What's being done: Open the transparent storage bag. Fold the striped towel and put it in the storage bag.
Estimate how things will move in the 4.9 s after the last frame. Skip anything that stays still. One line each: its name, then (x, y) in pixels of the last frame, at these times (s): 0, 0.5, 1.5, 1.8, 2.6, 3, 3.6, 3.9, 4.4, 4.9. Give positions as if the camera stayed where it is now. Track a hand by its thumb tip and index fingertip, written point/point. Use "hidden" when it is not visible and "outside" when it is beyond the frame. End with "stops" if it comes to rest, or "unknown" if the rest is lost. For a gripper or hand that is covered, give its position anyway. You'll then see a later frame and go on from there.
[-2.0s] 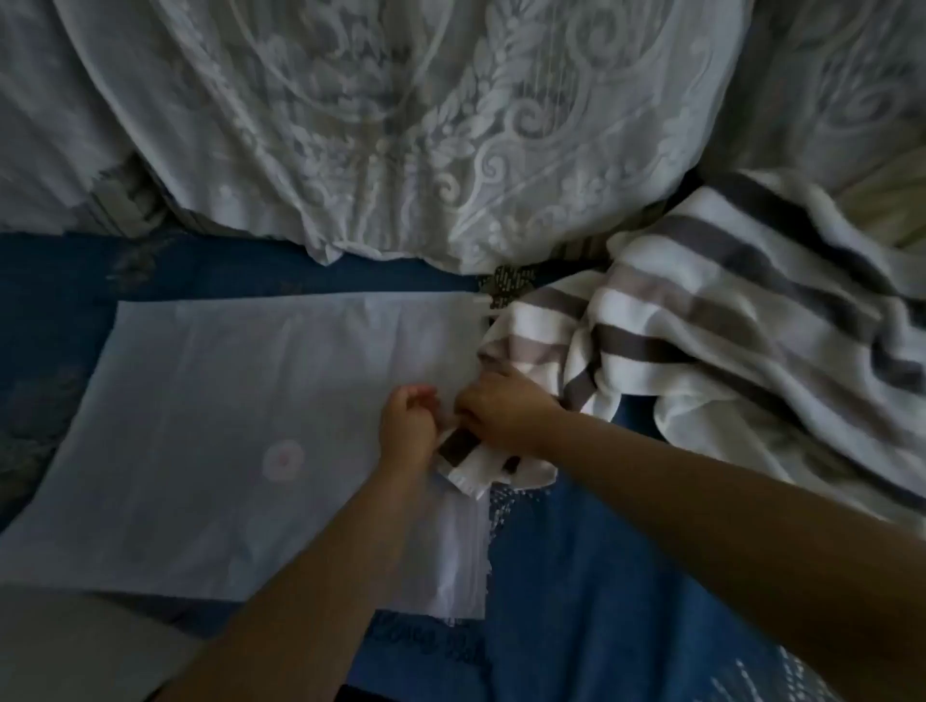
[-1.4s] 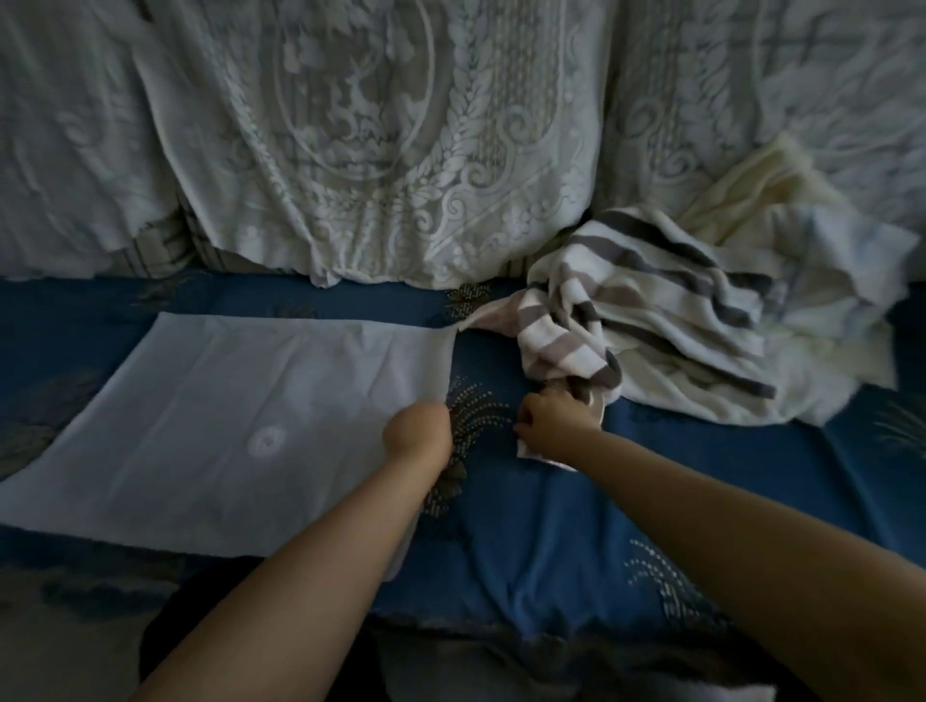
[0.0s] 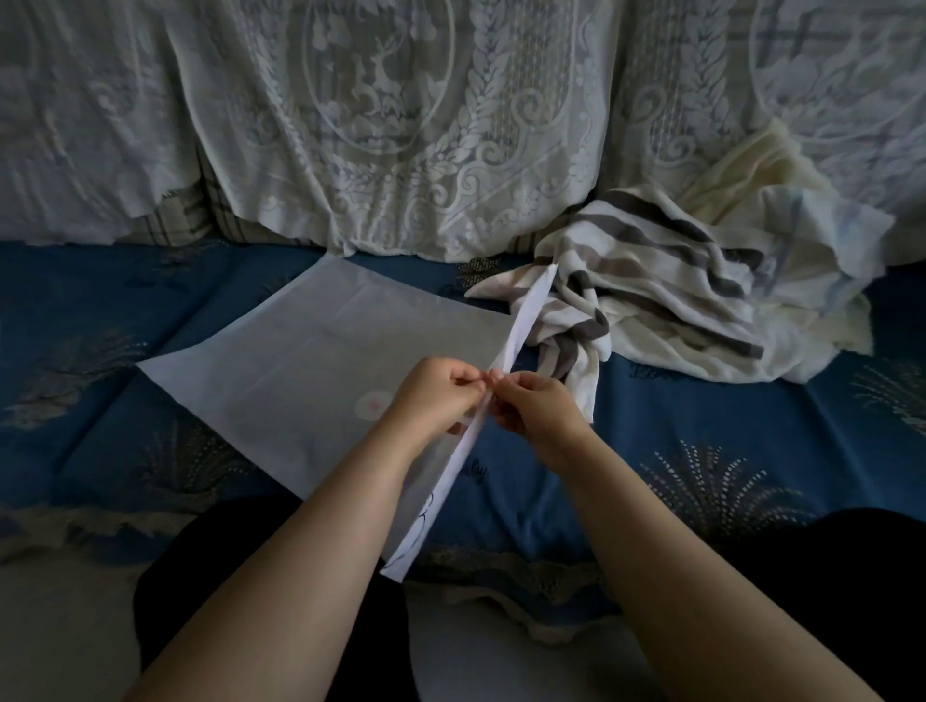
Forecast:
transparent storage bag: (347, 384) (395, 379) (468, 389) (476, 399) (329, 317) (300, 319) (277, 334) stops
brown and white striped towel: (637, 282) (637, 282) (637, 282) (637, 282) (637, 282) (637, 282) (626, 276) (643, 280) (645, 338) (622, 397)
left hand: (483, 378)/(489, 385) (368, 320)/(381, 306) (467, 361)/(446, 302) (454, 339)/(465, 309) (309, 233)/(326, 232) (241, 230)/(246, 228) (564, 340)/(558, 301) (599, 417)/(600, 336) (570, 447)/(564, 440) (510, 351)/(485, 308)
right hand: (490, 371)/(488, 392) (562, 443)/(556, 430) (575, 352)/(553, 351) (559, 352)/(544, 332) (577, 375)/(585, 315) (504, 356)/(508, 374) (586, 352)/(590, 381) (613, 398)/(604, 393) (673, 536)/(669, 537) (720, 428)/(717, 448)

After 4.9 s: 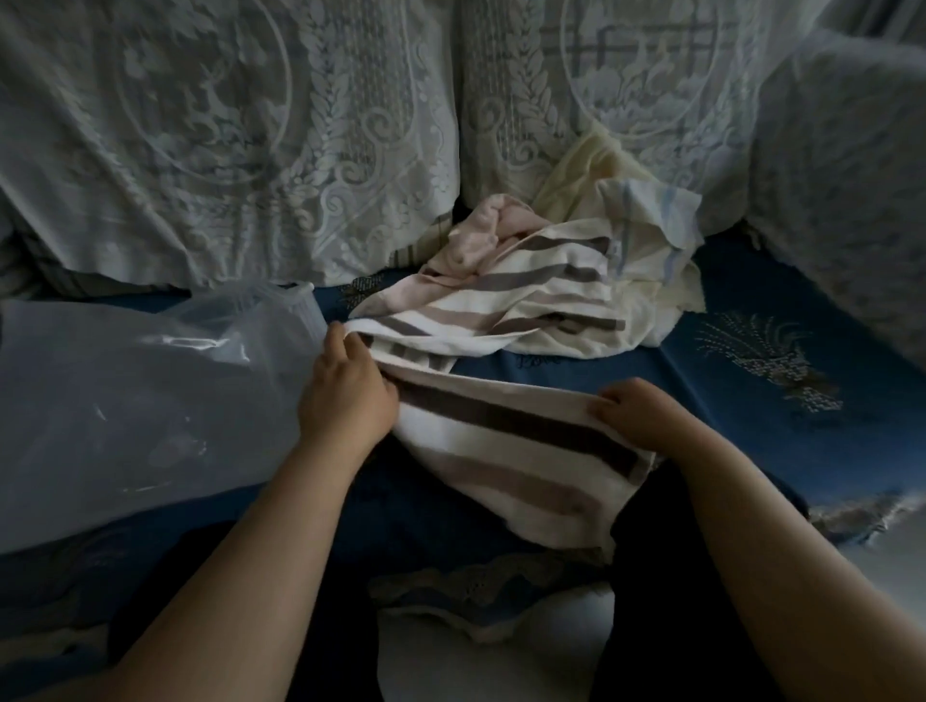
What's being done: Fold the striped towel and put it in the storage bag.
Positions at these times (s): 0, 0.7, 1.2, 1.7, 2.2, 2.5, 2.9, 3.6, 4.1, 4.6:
brown and white striped towel: (499, 391) (485, 356) (493, 352) (536, 374) (556, 329) (587, 409) (564, 364) (556, 296) (559, 404) (548, 428)
left hand: (382, 368)/(351, 329) (340, 314)/(344, 274) (341, 285)/(331, 244) (323, 272)/(317, 267) (190, 66)/(182, 63) (214, 64)/(218, 67) (300, 135)/(331, 207) (299, 145)/(298, 151) (358, 451)/(355, 451) (396, 401)/(386, 423)
right hand: (588, 401)/(590, 419) (511, 340)/(506, 334) (585, 304)/(592, 312) (679, 280)/(692, 293) (901, 124)/(857, 173) (886, 171)/(903, 210) (786, 222)/(789, 241) (792, 119)/(776, 108) (730, 423)/(725, 420) (660, 358)/(658, 358)

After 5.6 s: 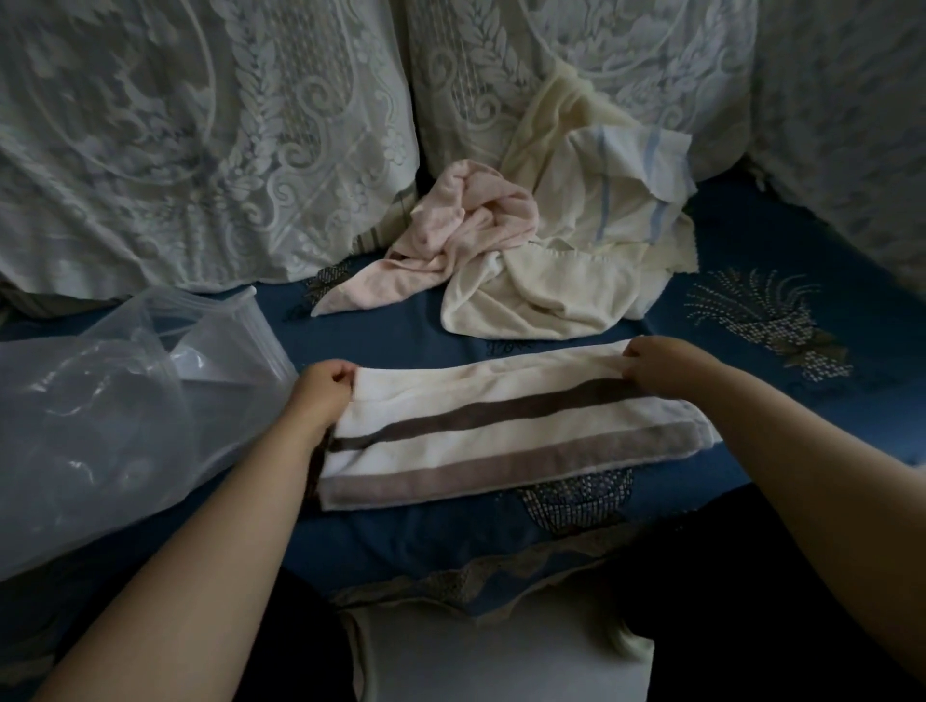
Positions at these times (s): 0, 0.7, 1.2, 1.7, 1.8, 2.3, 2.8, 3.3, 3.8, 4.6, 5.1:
transparent storage bag: (123, 427) (123, 427) (123, 427) (123, 427) (123, 427) (123, 427) (123, 427) (123, 427) (62, 460) (42, 458) (40, 488)
brown and white striped towel: (514, 427) (517, 410) (516, 403) (578, 382) (580, 388) (607, 393) (522, 404) (425, 392) (314, 418) (258, 403) (276, 416)
left hand: (345, 376)/(362, 379) (363, 392)/(346, 392) (376, 427)/(314, 409) (665, 337)/(626, 289) (667, 368)/(638, 326) (551, 387)/(526, 396) (469, 400)/(419, 365) (349, 398)/(376, 377) (177, 383)/(134, 313) (135, 419)/(137, 428) (187, 418)/(195, 436)
right hand: (621, 365)/(625, 361) (655, 334)/(679, 340) (506, 441)/(493, 389) (659, 300)/(616, 350) (635, 345)/(628, 372) (639, 378)/(688, 374) (549, 389)/(595, 344) (458, 390)/(452, 378) (334, 415)/(340, 400) (297, 388)/(288, 376) (304, 425)/(300, 417)

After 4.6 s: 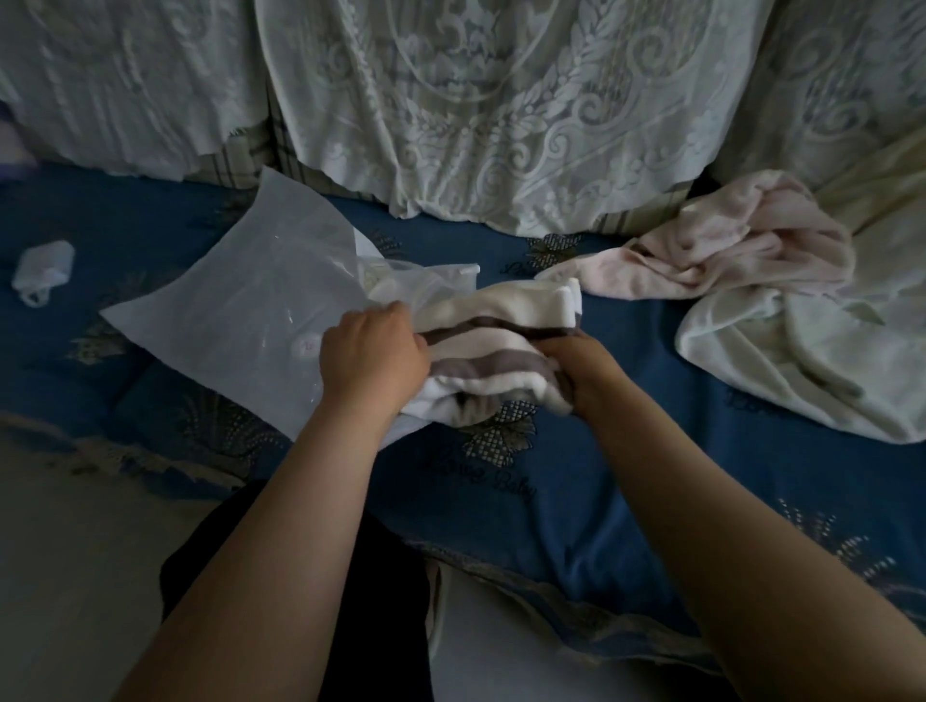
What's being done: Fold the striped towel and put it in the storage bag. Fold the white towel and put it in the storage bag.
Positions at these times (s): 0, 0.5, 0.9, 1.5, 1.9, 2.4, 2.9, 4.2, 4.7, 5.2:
transparent storage bag: (275, 311) (272, 338) (270, 345) (267, 339) (288, 341) (312, 352) stops
brown and white striped towel: (489, 352) (491, 369) (425, 403) (357, 394) stops
white towel with blue trim: (825, 340) (825, 340) (825, 340) (825, 340) (825, 340) (892, 323) (803, 444) (891, 398) (799, 414) (771, 398)
left hand: (404, 324)/(396, 332) (444, 342)/(443, 363) (453, 346)/(455, 361) (461, 345)/(460, 358) (516, 309)/(506, 318) (661, 384)/(672, 338) (721, 413)/(748, 427) (667, 224)/(673, 230) outside (623, 300)/(636, 312)
right hand: (529, 354)/(524, 338) (514, 391)/(509, 379) (465, 396)/(446, 383) (443, 405)/(445, 410) (643, 365)/(644, 352) (719, 370)/(721, 364) (837, 540)/(811, 528) outside outside outside

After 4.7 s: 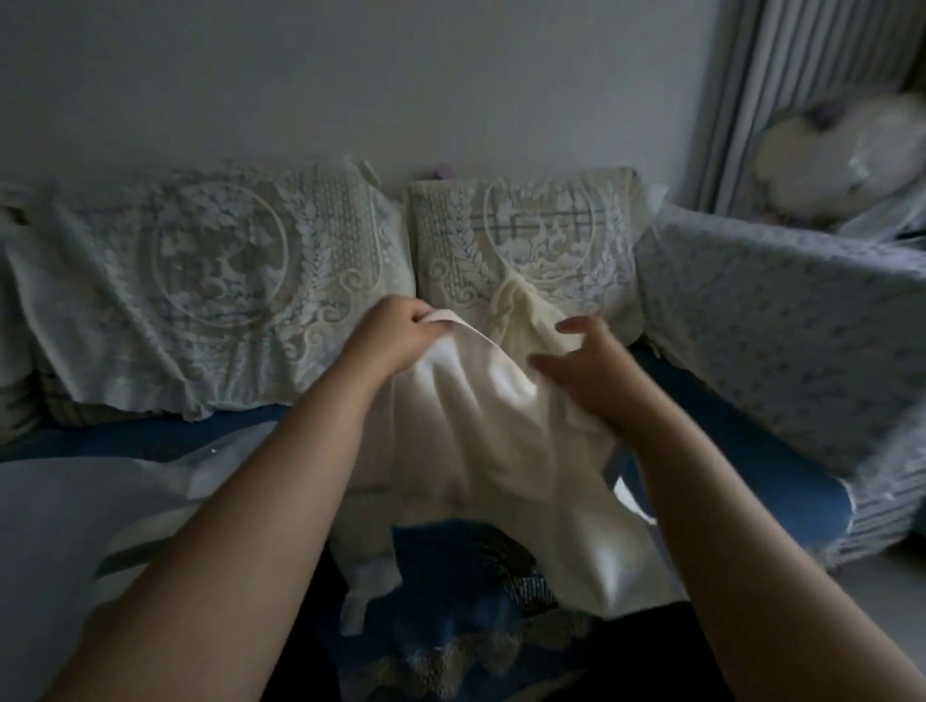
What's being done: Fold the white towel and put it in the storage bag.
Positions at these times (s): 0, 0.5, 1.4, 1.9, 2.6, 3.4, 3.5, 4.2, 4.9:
white towel with blue trim: (492, 449) (478, 450) (472, 523) (479, 528) (479, 525) (415, 485) (411, 480) (386, 421) (406, 411)
left hand: (451, 321)/(430, 345) (339, 412)/(348, 416) (436, 652)/(452, 613) (475, 634)/(484, 622) (468, 503)/(483, 498) (375, 371)/(380, 379) (344, 341)/(351, 346) (278, 276)/(280, 276) (254, 291)/(258, 290)
right hand: (531, 349)/(549, 317) (585, 338)/(579, 326) (493, 496)/(506, 503) (530, 520)/(526, 517) (478, 512)/(474, 522) (454, 482)/(490, 490) (464, 471)/(491, 481) (484, 540)/(499, 514) (518, 400)/(530, 409)

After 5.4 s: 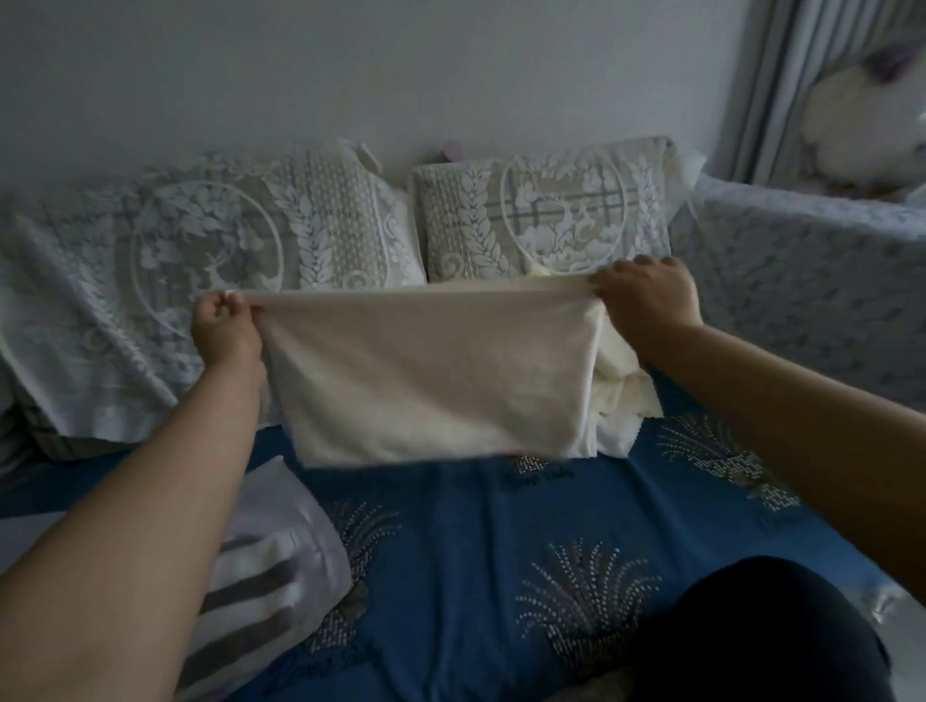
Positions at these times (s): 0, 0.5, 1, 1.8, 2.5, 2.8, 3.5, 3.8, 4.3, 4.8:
transparent storage bag: (253, 564) (253, 564) (253, 564) (253, 564) (253, 564) (96, 616) (95, 605) (130, 587) (158, 588) (155, 587)
white towel with blue trim: (434, 369) (518, 515) (497, 510) (447, 517) (418, 521) (434, 544) (341, 563) (348, 547) (363, 537) (341, 526)
left hand: (232, 293)/(237, 292) (324, 541)/(334, 548) (476, 548)/(462, 489) (364, 484)/(365, 481) (300, 526)/(285, 477) (269, 535)/(264, 493) (246, 528)/(243, 471) (254, 546)/(265, 484) (283, 554)/(304, 492) (253, 542)/(277, 486)
right hand: (607, 286)/(599, 272) (711, 536)/(706, 538) (597, 487)/(643, 473) (372, 559)/(384, 507) (434, 537)/(440, 513) (430, 560)/(438, 528) (354, 578)/(314, 573) (348, 546)/(337, 520) (349, 546)/(347, 526) (327, 550)/(317, 530)

